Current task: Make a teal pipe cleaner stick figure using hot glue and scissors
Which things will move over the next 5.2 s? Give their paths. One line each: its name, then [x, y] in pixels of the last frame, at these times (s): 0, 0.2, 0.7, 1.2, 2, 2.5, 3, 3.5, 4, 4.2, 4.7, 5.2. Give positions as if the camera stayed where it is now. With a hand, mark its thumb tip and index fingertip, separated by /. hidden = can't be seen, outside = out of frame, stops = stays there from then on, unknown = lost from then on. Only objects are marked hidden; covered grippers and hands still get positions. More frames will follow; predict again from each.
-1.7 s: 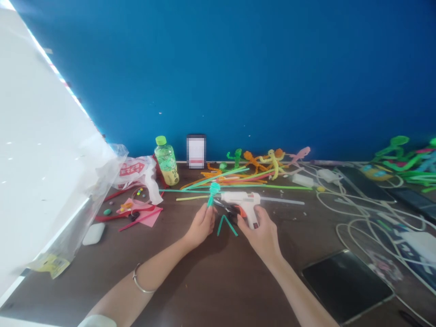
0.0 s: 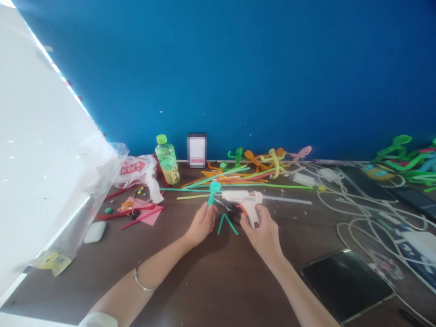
white hot glue gun: [247, 200] [249, 200] [271, 195] [276, 194] [244, 199] [246, 198] [256, 197] [282, 202] [286, 206] stops
teal pipe cleaner stick figure: [213, 194] [213, 194] [211, 193] [208, 191] [213, 194] [213, 194] [211, 194] [209, 193] [205, 193] [211, 195] [222, 204] [224, 206]
left hand: [214, 205]/[216, 212] [214, 205]/[216, 212] [212, 204]/[214, 211] [209, 202]/[212, 210] [211, 205]/[216, 212] [212, 206]/[216, 212] [210, 204]/[212, 212] [210, 203]/[214, 210] [208, 200]/[209, 205] [213, 205]/[214, 208] [223, 214]/[222, 217] [223, 215]/[223, 219]
right hand: [243, 213]/[251, 206] [245, 213]/[251, 205] [261, 205]/[273, 202] [267, 206]/[272, 205] [242, 212]/[248, 204] [243, 212]/[249, 204] [253, 209]/[261, 201] [272, 207]/[280, 205] [233, 217]/[233, 223] [230, 216]/[230, 219] stops

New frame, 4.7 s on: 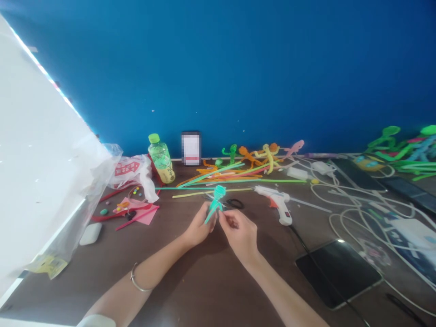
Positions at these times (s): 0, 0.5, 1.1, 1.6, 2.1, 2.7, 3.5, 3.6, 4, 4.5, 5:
teal pipe cleaner stick figure: [216, 201] [218, 202] [219, 203] [218, 203] [217, 203] [215, 203] [219, 209] [220, 208] [221, 210] [221, 213] [217, 208]
left hand: [217, 211]/[217, 213] [217, 211]/[218, 215] [213, 208]/[213, 219] [212, 205]/[209, 221] [214, 206]/[211, 218] [210, 202]/[209, 219] [214, 206]/[219, 222] [211, 207]/[219, 216] [214, 211]/[214, 207] [217, 214]/[218, 212] [215, 210]/[218, 210]

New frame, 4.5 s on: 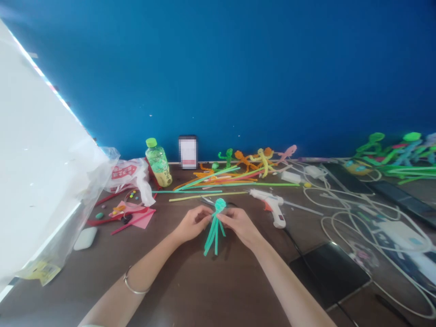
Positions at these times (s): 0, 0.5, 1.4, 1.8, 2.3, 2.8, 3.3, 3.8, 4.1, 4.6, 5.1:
left hand: [212, 217]/[214, 215] [211, 213]/[214, 214] [212, 215]/[214, 217] [213, 218]/[213, 222] [214, 218]/[215, 221] [213, 216]/[217, 219] [213, 217]/[217, 219] [213, 215]/[215, 222] [216, 219]/[217, 220] [215, 223]/[211, 200] [215, 225]/[214, 204]

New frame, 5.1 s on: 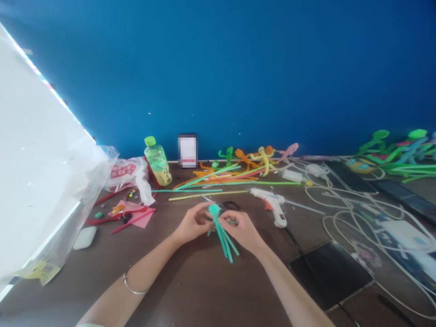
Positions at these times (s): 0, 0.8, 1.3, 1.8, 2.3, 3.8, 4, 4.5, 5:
right hand: [219, 218]/[218, 224] [219, 223]/[219, 229] [222, 210]/[224, 214] [224, 211]/[226, 214] [224, 211]/[226, 215] [216, 218]/[217, 222] [217, 218]/[217, 221] [216, 220]/[216, 224] [216, 220]/[217, 224]

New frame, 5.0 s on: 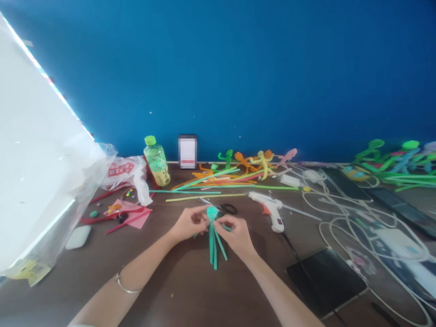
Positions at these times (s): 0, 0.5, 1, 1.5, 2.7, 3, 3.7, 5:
teal pipe cleaner stick figure: [212, 224] [212, 224] [212, 225] [212, 225] [216, 212] [218, 209] stops
left hand: [208, 223]/[212, 205] [211, 224]/[214, 205] [212, 226]/[214, 207] [212, 225]/[214, 207] [206, 221]/[210, 203] [216, 225]/[220, 216] [213, 214]/[212, 224] [208, 207]/[207, 220]
right hand: [214, 222]/[215, 227] [214, 222]/[216, 227] [213, 223]/[217, 228] [213, 222]/[217, 227] [219, 216]/[218, 214] [221, 214]/[221, 212] [222, 213]/[221, 212] [219, 215]/[217, 214]

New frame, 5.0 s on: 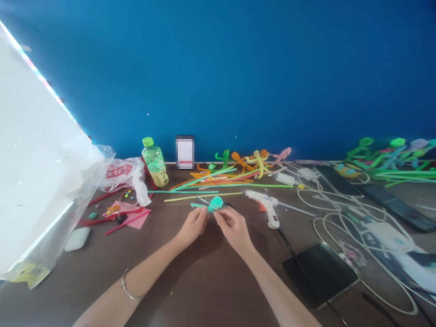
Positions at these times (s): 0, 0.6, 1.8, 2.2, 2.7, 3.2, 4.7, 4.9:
teal pipe cleaner stick figure: [213, 206] [215, 210] [211, 220] [215, 209] [215, 207] [214, 209] [201, 203] [204, 207]
short V-shaped teal pipe cleaner: hidden [214, 213] hidden hidden hidden hidden [201, 203] [205, 205]
left hand: [206, 206]/[205, 219] [210, 211]/[210, 215] [206, 211]/[206, 214] [213, 216]/[214, 216] [211, 213]/[210, 213] [212, 213]/[211, 217] [198, 202]/[197, 211] [202, 206]/[205, 211]
right hand: [217, 213]/[215, 213] [220, 212]/[222, 202] [213, 221]/[214, 204] [217, 213]/[223, 200] [215, 212]/[216, 216] [215, 213]/[217, 219] [219, 210]/[218, 205] [209, 216]/[209, 207]

